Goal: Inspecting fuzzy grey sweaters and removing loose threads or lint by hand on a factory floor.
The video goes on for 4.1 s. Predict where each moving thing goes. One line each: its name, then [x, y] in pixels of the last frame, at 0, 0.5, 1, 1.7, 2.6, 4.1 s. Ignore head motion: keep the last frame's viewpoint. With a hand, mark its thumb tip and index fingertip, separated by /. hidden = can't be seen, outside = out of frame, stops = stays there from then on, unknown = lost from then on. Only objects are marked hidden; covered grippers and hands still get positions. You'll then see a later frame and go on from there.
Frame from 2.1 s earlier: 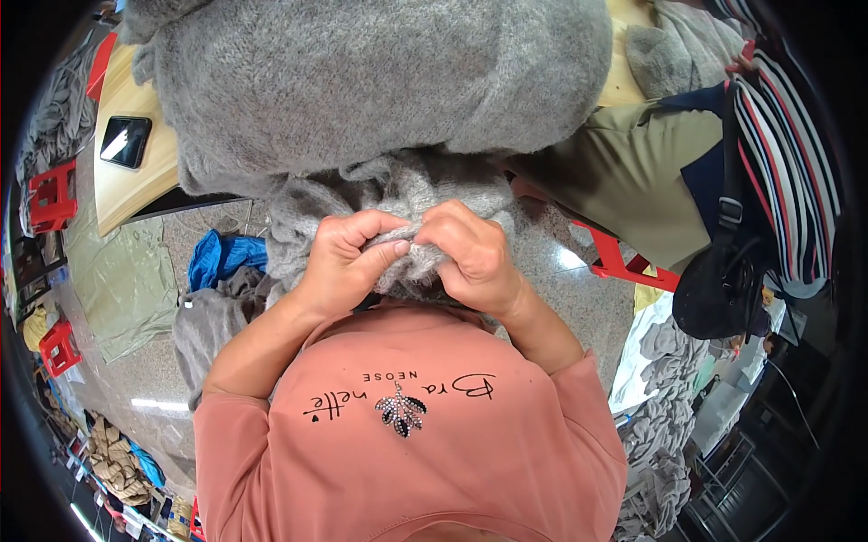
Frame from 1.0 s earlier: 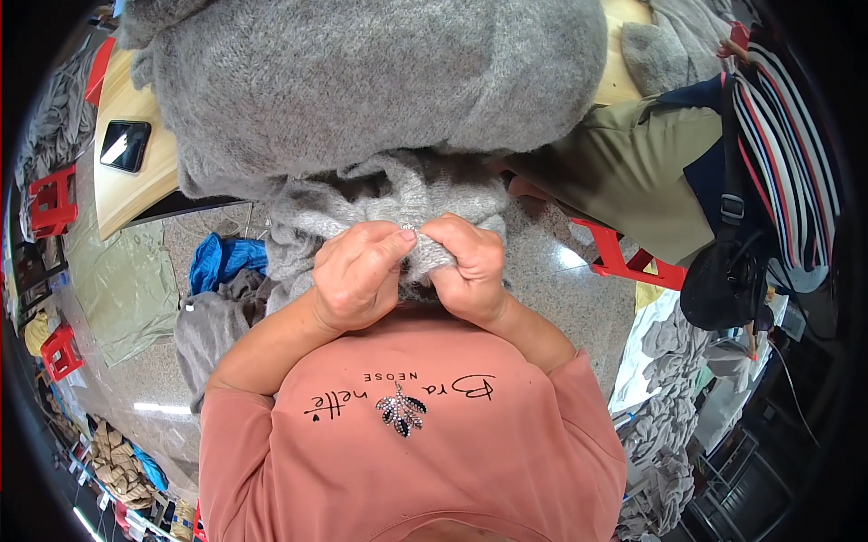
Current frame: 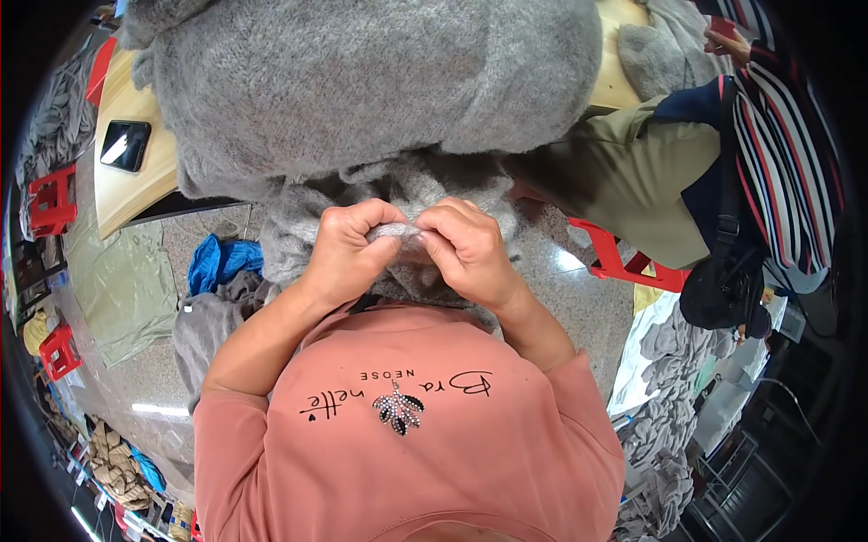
fuzzy grey sweater: [404, 210] [400, 205] [418, 227] [413, 230] [402, 203] [399, 204]
left hand: [399, 231]/[404, 228] [404, 235]/[404, 234] [389, 239]/[388, 238] [360, 219]/[368, 208] [399, 227]/[406, 225] [385, 230]/[394, 221]
right hand: [423, 238]/[425, 226] [421, 229]/[422, 229] [507, 220]/[512, 204] [484, 234]/[472, 213] [428, 252]/[417, 235] [429, 253]/[418, 228]

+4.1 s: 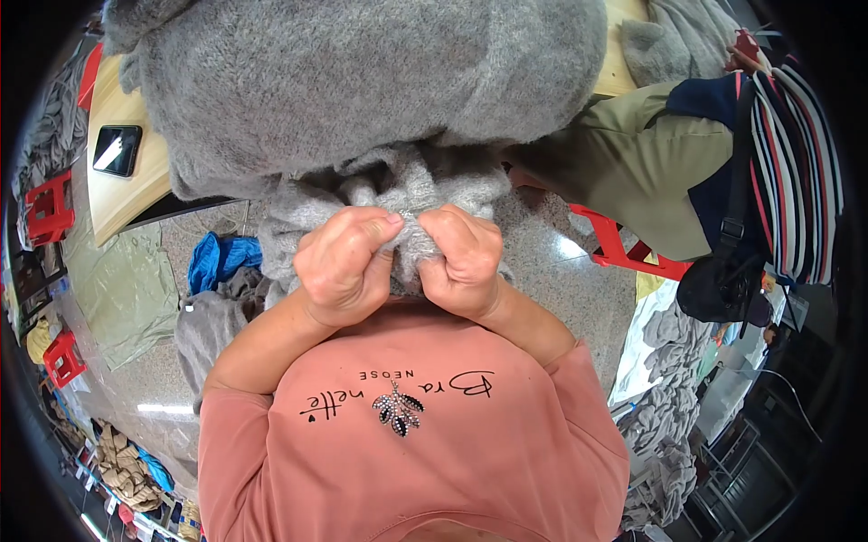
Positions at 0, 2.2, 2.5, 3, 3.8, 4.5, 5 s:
fuzzy grey sweater: [400, 201] [403, 220] [404, 202] [400, 208] [407, 200] [400, 193] [387, 210]
left hand: [386, 228]/[396, 220] [396, 233]/[388, 241] [399, 241]/[395, 242] [390, 213]/[388, 217] [399, 226]/[398, 227] [389, 220]/[390, 213] [396, 231]/[398, 223]
right hand: [432, 250]/[421, 225] [417, 242]/[404, 235] [416, 241]/[405, 233] [414, 227]/[398, 217] [422, 260]/[402, 251] [414, 237]/[406, 227] [430, 235]/[410, 225]

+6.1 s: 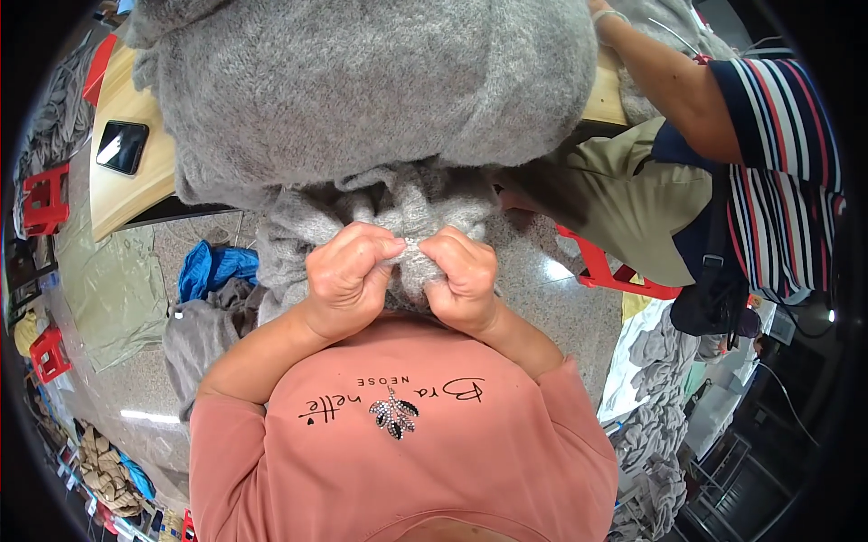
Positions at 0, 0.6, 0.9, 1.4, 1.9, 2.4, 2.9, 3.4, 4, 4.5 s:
fuzzy grey sweater: [400, 220] [393, 215] [399, 240] [398, 214] [400, 230] [420, 243] [419, 238] [480, 239] [470, 245] [419, 220]
left hand: [395, 252]/[397, 249] [381, 242]/[394, 233] [358, 226]/[363, 222] [384, 250]/[391, 247] [391, 242]/[392, 237] [348, 204]/[354, 199] [339, 216]/[345, 209] [388, 228]/[389, 233] [373, 220]/[377, 225] [404, 246]/[406, 237]
right hand: [438, 275]/[423, 251] [447, 249]/[433, 224] [487, 235]/[474, 219] [422, 251]/[416, 245] [412, 242]/[423, 203] [489, 248]/[487, 232] [483, 264]/[472, 248] [416, 277]/[430, 274] [399, 269]/[414, 267] [437, 258]/[423, 241]

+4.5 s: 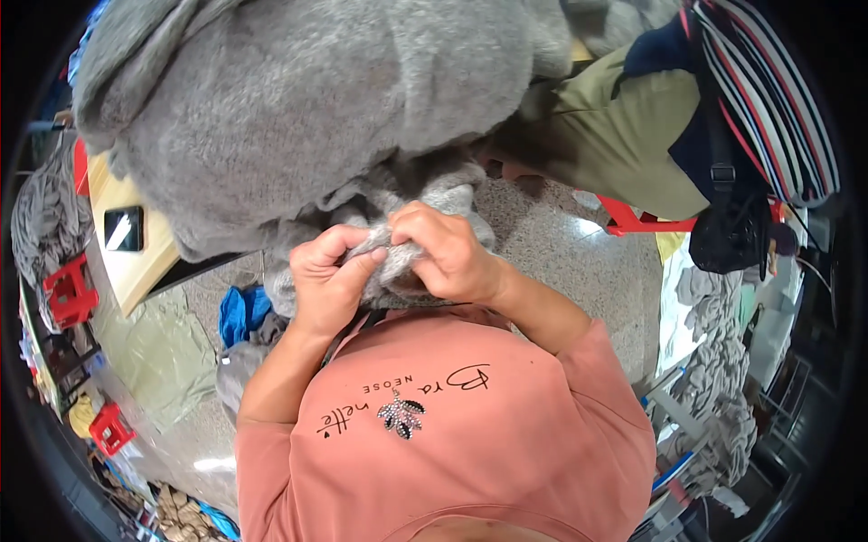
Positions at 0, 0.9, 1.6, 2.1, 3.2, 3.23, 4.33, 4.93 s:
fuzzy grey sweater: [387, 224] [378, 229] [377, 231] [378, 229] [375, 223] [375, 219] [428, 236] [442, 209]
left hand: [381, 252]/[378, 243] [378, 257]/[376, 253] [360, 264]/[365, 251] [378, 255]/[381, 246] [395, 255]/[390, 255] [393, 250]/[390, 249] [358, 213]/[361, 211] [386, 228]/[393, 233]
right hand: [418, 254]/[394, 243] [416, 257]/[392, 242] [406, 272]/[399, 252] [432, 254]/[407, 240] [397, 239]/[397, 237] [398, 235]/[396, 232] [460, 234]/[452, 215] [409, 254]/[410, 250]

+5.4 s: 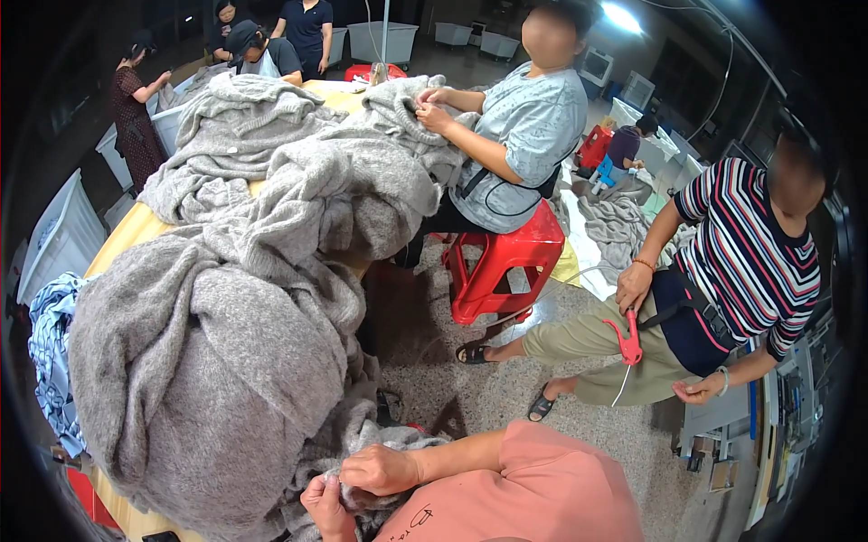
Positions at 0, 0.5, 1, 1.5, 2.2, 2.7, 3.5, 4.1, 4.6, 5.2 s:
fuzzy grey sweater: [355, 440] [352, 435] [354, 439] [351, 444] [341, 465] [309, 488] [314, 493] [329, 502] hidden outside
left hand: [334, 478]/[338, 481] [339, 483]/[339, 478] [337, 488]/[338, 488] [341, 493]/[341, 496] [330, 497]/[332, 496] [341, 500]/[335, 492] [352, 503]/[343, 496] [296, 510]/[292, 495] unknown
right hand: [354, 483]/[354, 479] [357, 479]/[346, 477] [356, 482]/[340, 481] [359, 486]/[354, 487] [355, 486]/[351, 483] [357, 479]/[340, 477] [363, 480]/[345, 477] [408, 485]/[388, 482] [358, 477]/[355, 477] [373, 482]/[372, 475]

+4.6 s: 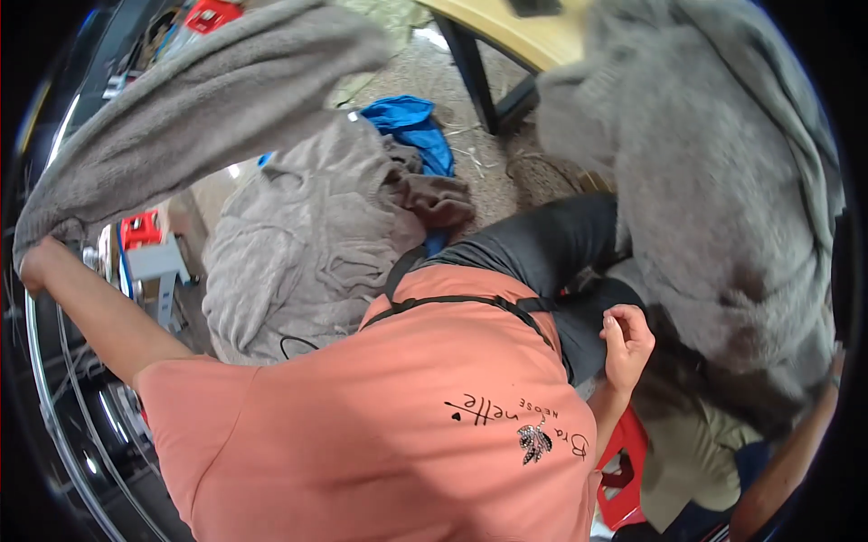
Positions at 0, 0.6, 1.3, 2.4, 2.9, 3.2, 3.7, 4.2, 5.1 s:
fuzzy grey sweater: [203, 115] [389, 247] stops
fuzzy grey sweater: [817, 156] [817, 156] hidden [686, 259] [626, 287] [680, 298] [640, 186] [587, 287] [574, 299]
left hand: [35, 244]/[35, 255] [358, 151]/[350, 140] unknown
right hand: [608, 313]/[609, 309] [588, 318]/[593, 317] [599, 332]/[609, 330] [616, 377]/[652, 359] [678, 415]/[689, 388] [669, 440]/[680, 412] [679, 487]/[699, 458] [615, 352]/[633, 348] [639, 364]/[642, 356]

